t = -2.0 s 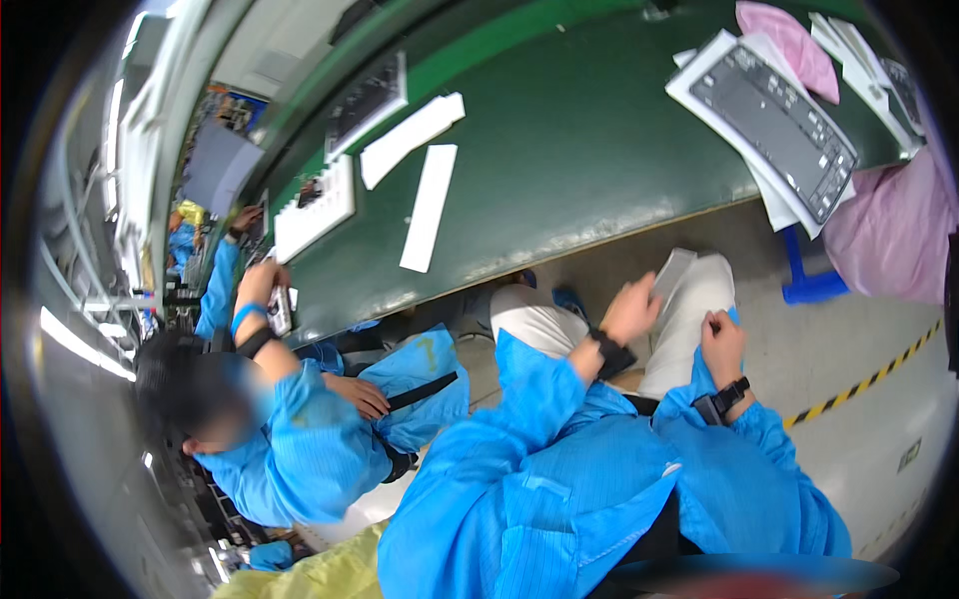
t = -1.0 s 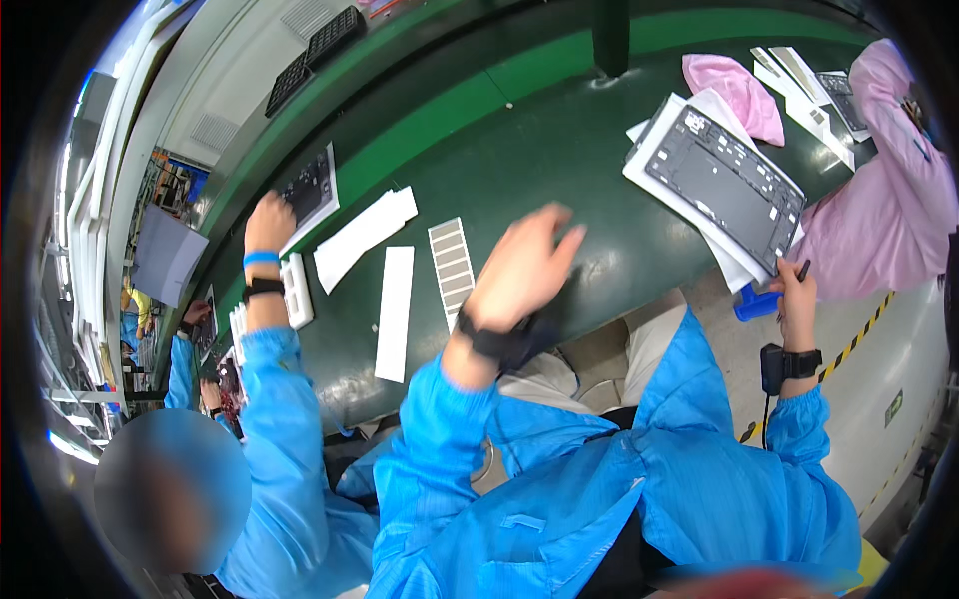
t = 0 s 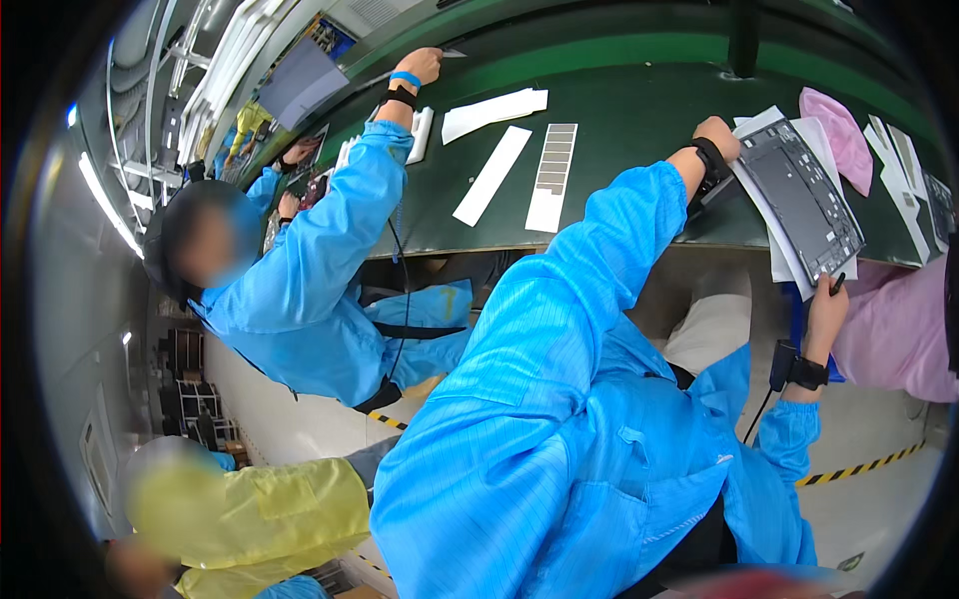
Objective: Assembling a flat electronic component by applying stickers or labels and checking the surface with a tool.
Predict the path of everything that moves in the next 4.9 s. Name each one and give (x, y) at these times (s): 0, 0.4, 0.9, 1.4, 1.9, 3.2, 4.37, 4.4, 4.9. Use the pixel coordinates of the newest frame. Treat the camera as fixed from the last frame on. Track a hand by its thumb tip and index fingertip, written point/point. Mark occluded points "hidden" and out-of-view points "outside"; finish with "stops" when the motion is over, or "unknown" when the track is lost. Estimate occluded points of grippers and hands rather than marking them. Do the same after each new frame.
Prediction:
dark tablet frame on white sheet: (797, 201) (778, 165) (652, 179) (672, 184) (642, 186) stops
black tweezers: (838, 283) (839, 273) (737, 200) (765, 209) (592, 181) (600, 179) (617, 197) (617, 197) (636, 192)
left hand: (730, 144)/(723, 143) (703, 121)/(696, 129) (580, 204)/(570, 191) (559, 222)/(549, 200) (545, 233)/(542, 213) (559, 235)/(548, 208) (577, 207)/(571, 212) stops
right hand: (825, 273)/(822, 280) (824, 257)/(824, 262) (737, 201)/(745, 202) (751, 196)/(761, 204) (581, 165)/(588, 183) (589, 168)/(587, 168) (602, 185)/(604, 192) (602, 185)/(604, 193) (624, 176)/(619, 183)

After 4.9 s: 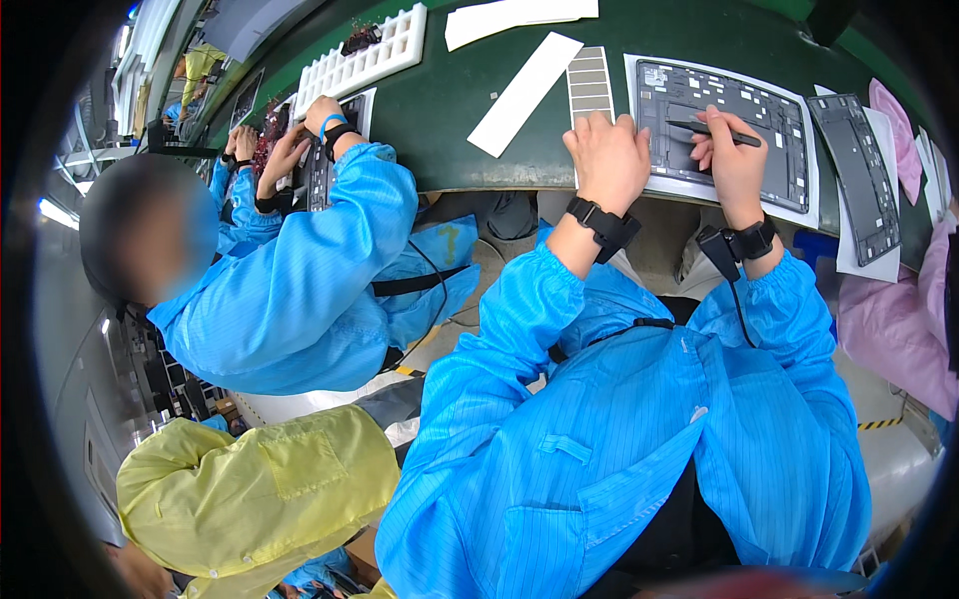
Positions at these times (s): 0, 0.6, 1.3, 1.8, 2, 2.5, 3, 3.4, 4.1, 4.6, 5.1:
black tweezers: (715, 132) (646, 125) (641, 122) (830, 122) (859, 146) (822, 131) (819, 129) (852, 133) (635, 105) stops
left hand: (644, 135)/(628, 136) (604, 173)/(587, 131) (599, 172)/(582, 131) (591, 152)/(577, 123) (699, 125)/(694, 107) (781, 160)/(782, 125) (782, 155)/(784, 130) (774, 165)/(771, 132) (602, 163)/(599, 139) stops
right hand: (705, 111)/(693, 116) (626, 108)/(636, 131) (624, 107)/(625, 118) (825, 103)/(813, 99) (852, 127)/(842, 127) (814, 114)/(807, 121) (813, 110)/(807, 120) (851, 106)/(836, 114) (619, 87)/(627, 111) stops

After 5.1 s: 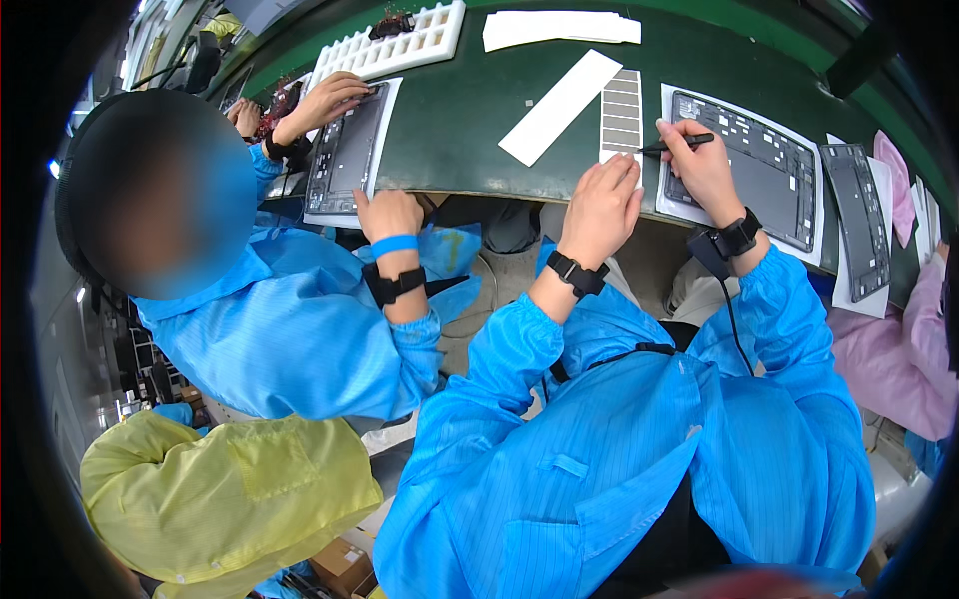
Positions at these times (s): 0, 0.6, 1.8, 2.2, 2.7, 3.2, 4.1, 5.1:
dark tablet frame on white sheet: (748, 165) (748, 165) (748, 165) (748, 165) (737, 165) (725, 98) outside outside
dark tablet frame on white sheet: (859, 219) (859, 219) (859, 219) (859, 219) (859, 219) (859, 219) (842, 218) (788, 180)
black tweezers: (676, 144) (832, 194) (834, 228) (853, 245) (829, 245) (822, 251) (868, 321) (856, 234)
left hand: (639, 192)/(638, 169) (653, 181)/(648, 164) (785, 258)/(803, 223) (788, 257)/(805, 222) (673, 127)/(655, 122) (669, 13)/(651, 16) (804, 64)/(793, 55) (738, 127)/(719, 145)
right hand: (664, 126)/(665, 145) (829, 176)/(818, 178) (830, 210)/(822, 216) (858, 226)/(845, 231) (851, 214)/(830, 227) (843, 222)/(817, 226) (869, 300)/(856, 311) (843, 226)/(837, 226)

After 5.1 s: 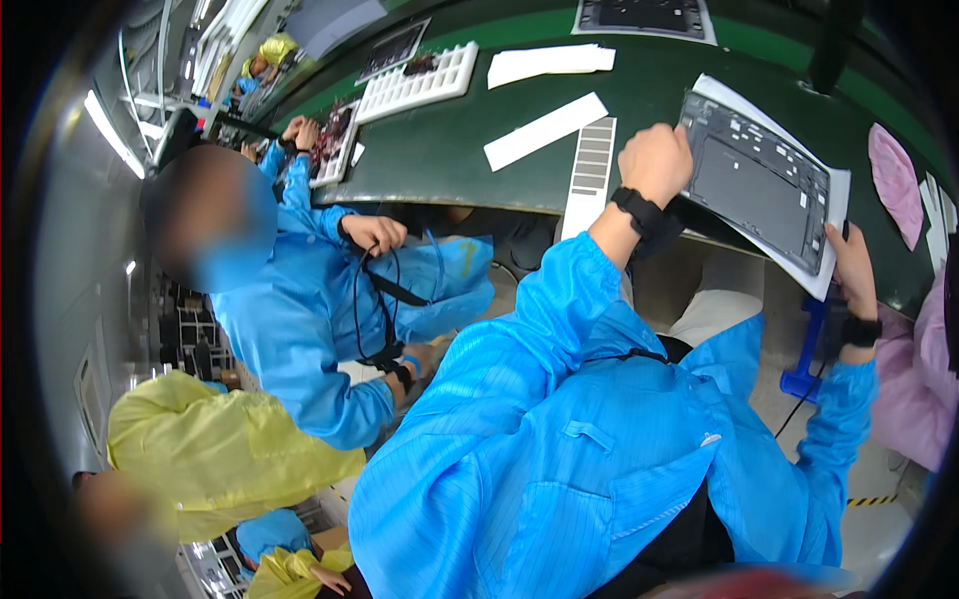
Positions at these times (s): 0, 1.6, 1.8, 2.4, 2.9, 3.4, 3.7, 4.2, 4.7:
dark tablet frame on white sheet: (755, 180) (729, 184) stops
black tweezers: (845, 232) (668, 179) (671, 176) (725, 183) (707, 197) (706, 200) (704, 202) (725, 194) (664, 172)
left hand: (686, 131)/(674, 152) (637, 216)/(625, 174) (639, 216)/(626, 173) (632, 201)/(626, 166) (662, 233)/(661, 203) (669, 241)/(664, 204) (669, 241)/(665, 207) (671, 240)/(662, 199) (629, 215)/(615, 172)
right hand: (829, 224)/(826, 226) (649, 167)/(659, 184) (651, 166)/(661, 182) (711, 168)/(707, 171) (691, 182)/(691, 188) (691, 185)/(690, 189) (690, 185)/(688, 191) (715, 173)/(709, 185) (644, 159)/(652, 176)

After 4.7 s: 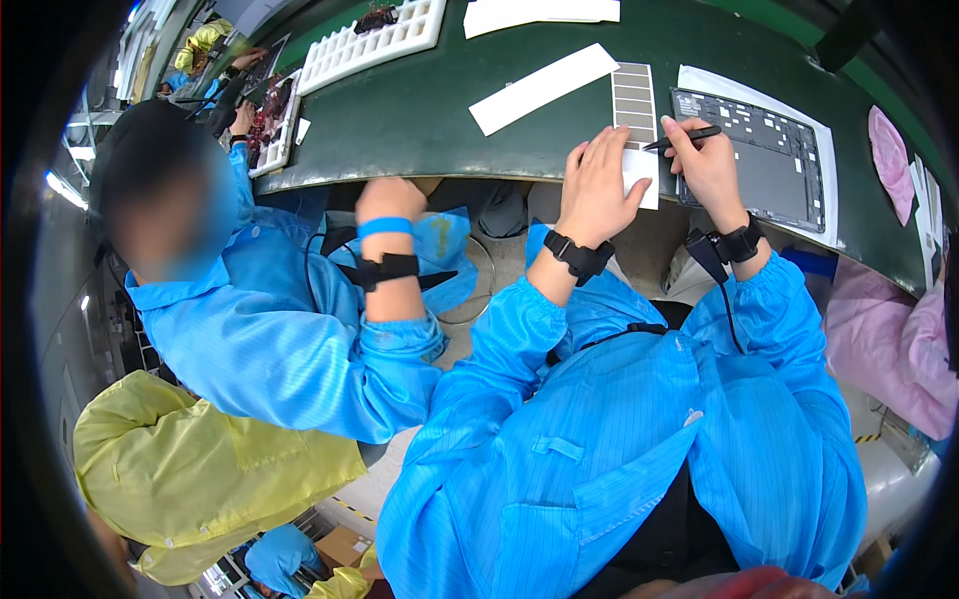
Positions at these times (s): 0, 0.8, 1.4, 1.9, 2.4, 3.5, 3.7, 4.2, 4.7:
black tweezers: (683, 138) (702, 132) (835, 158) (835, 158) (832, 158) (835, 159) (846, 165) stops
left hand: (643, 182)/(628, 134) (647, 182)/(629, 133) (759, 144)/(754, 134) (789, 176)/(793, 147) (790, 174)/(798, 149) (784, 176)/(795, 157) unknown
right hand: (664, 123)/(667, 140) (687, 114)/(678, 109) (834, 146)/(825, 144) (829, 144)/(820, 144) (827, 144)/(819, 141) (835, 142)/(824, 150) (841, 146)/(832, 153) (835, 141)/(826, 151) (840, 137)/(830, 147)

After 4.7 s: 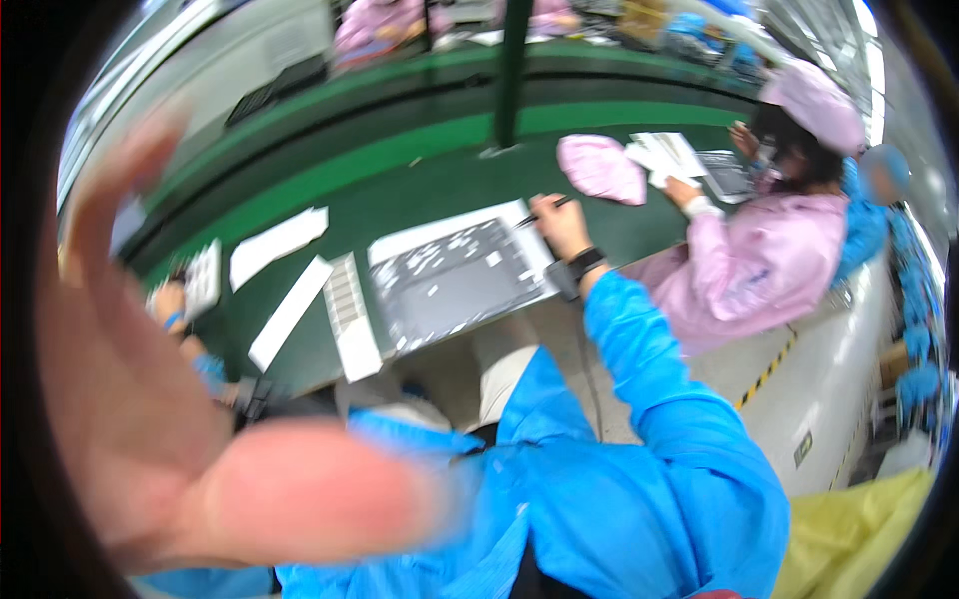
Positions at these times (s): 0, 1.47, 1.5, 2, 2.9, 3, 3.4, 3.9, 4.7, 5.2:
black tweezers: (542, 211) (564, 193) (558, 194) (364, 314) (386, 277) (447, 241) (553, 254) (545, 253) (594, 231) (568, 283)
left hand: (238, 467)/(121, 237) (367, 353)/(350, 320) (366, 351)/(349, 319) (366, 348)/(342, 320) (369, 346)/(341, 318) (363, 348)/(337, 319) (424, 321)/(417, 298) (510, 310)/(506, 283) (522, 304)/(517, 275) (436, 346)/(381, 308)
right hand: (528, 197)/(526, 212) (541, 184)/(537, 196) (532, 186)/(527, 200) (352, 315)/(358, 321) (372, 277)/(370, 277) (432, 241)/(427, 241) (545, 247)/(538, 247) (533, 251)/(530, 253) (592, 217)/(579, 232) (550, 275)/(554, 286)

